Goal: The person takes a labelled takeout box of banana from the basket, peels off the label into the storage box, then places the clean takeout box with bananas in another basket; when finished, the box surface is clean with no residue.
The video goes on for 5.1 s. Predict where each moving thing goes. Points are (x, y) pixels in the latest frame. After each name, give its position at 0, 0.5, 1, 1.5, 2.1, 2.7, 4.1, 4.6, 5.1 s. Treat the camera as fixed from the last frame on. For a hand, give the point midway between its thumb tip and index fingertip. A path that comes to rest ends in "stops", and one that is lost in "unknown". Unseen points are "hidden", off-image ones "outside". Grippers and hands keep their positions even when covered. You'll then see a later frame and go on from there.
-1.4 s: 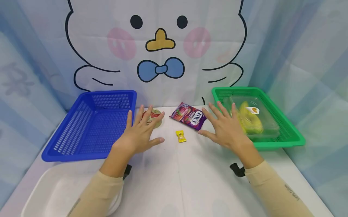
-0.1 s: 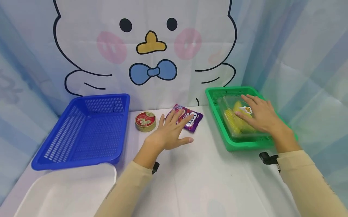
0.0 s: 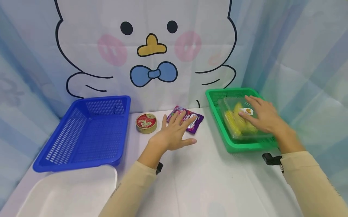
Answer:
clear plastic takeout box of bananas: (242, 119) (242, 119) (242, 119) (242, 119) (240, 118) (241, 118) (253, 111) (243, 112) (221, 123)
white banana sticker label: (247, 112) (247, 112) (247, 112) (247, 112) (244, 111) (244, 111) (255, 101) (243, 101) (222, 110)
right hand: (242, 104) (256, 103) (263, 108) (260, 112) (256, 116) (259, 115) (276, 105) (264, 103) (243, 109)

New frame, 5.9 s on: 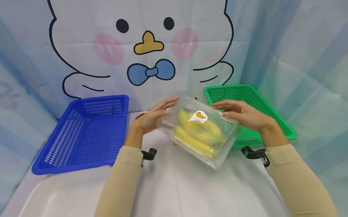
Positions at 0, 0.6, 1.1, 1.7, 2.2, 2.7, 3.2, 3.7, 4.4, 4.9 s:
clear plastic takeout box of bananas: (199, 131) (194, 128) (183, 120) (176, 118) (179, 130) (178, 147) (178, 158) (175, 167) stops
white banana sticker label: (199, 117) (194, 115) (183, 108) (176, 107) (180, 119) (178, 136) (179, 147) (174, 157) stops
left hand: (177, 106) (176, 109) (164, 102) (155, 103) (160, 123) (158, 146) (158, 159) (159, 170) (159, 168) (159, 166)
right hand: (219, 110) (213, 107) (211, 102) (208, 112) (211, 126) (207, 144) (206, 155) (201, 162) stops

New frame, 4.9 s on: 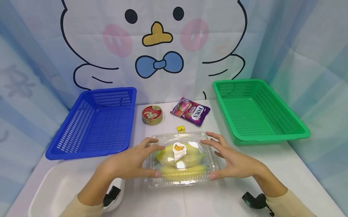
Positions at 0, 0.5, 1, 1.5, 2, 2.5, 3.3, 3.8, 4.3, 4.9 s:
white banana sticker label: (179, 151) (179, 151) (179, 151) (179, 151) (177, 152) (177, 151) (176, 151) (176, 149) (181, 138) (179, 132)
left hand: (165, 159) (164, 159) (158, 159) (154, 162) (159, 159) (161, 166) stops
right hand: (206, 156) (194, 150) (181, 157) (181, 158) (181, 158) (182, 158) (181, 157) (181, 154) (185, 143) (183, 138)

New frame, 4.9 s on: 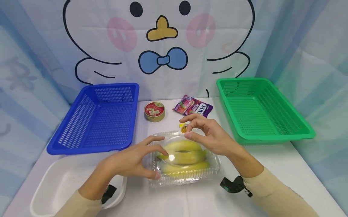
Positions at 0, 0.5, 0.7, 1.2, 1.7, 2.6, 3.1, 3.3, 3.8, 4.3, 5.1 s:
white banana sticker label: (184, 130) (170, 126) (162, 125) (139, 129) (118, 134) (82, 147) (81, 154) (82, 157) (81, 166) (88, 171) (98, 175)
white rectangular storage tray: (80, 183) (80, 183) (80, 183) (80, 183) (80, 183) (80, 183) (84, 182) (87, 182) (92, 181) (96, 181) (98, 181)
left hand: (165, 166) (160, 161) (153, 158) (112, 152) (76, 156) (65, 175) (71, 178) (73, 177) (77, 176) (78, 177) (81, 178)
right hand: (187, 136) (174, 133) (166, 133) (145, 135) (125, 139) (93, 150) (89, 158) (90, 161) (88, 169) (92, 173) (101, 176)

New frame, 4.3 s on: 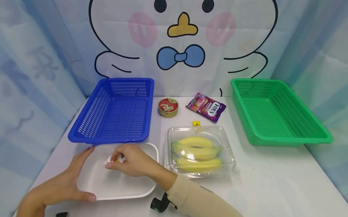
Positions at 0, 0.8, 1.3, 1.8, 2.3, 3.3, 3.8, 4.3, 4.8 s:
white banana sticker label: (110, 161) (115, 166) (117, 174) (120, 175) (122, 173) (122, 175) (122, 171) stops
right hand: (112, 163) (118, 167) (120, 174) (123, 178) (124, 177) (123, 180) (130, 173) (144, 159) (172, 142)

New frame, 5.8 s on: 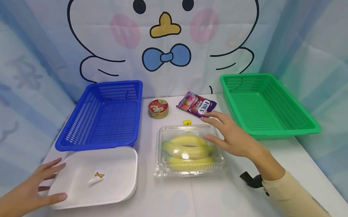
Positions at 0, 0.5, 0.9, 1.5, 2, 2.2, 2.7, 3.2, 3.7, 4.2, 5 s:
clear plastic takeout box of bananas: (189, 151) (189, 151) (189, 151) (189, 151) (189, 151) (189, 151) (189, 150) (189, 150) (189, 150) (189, 147) (171, 115)
left hand: (70, 173) (85, 154) (106, 149) (141, 145) (158, 150) (164, 152) (169, 156) (169, 154) (168, 152) (167, 150) (147, 121)
right hand: (204, 128) (214, 126) (218, 127) (220, 130) (221, 135) (219, 137) (216, 141) (213, 148) (213, 149) (214, 146) (200, 117)

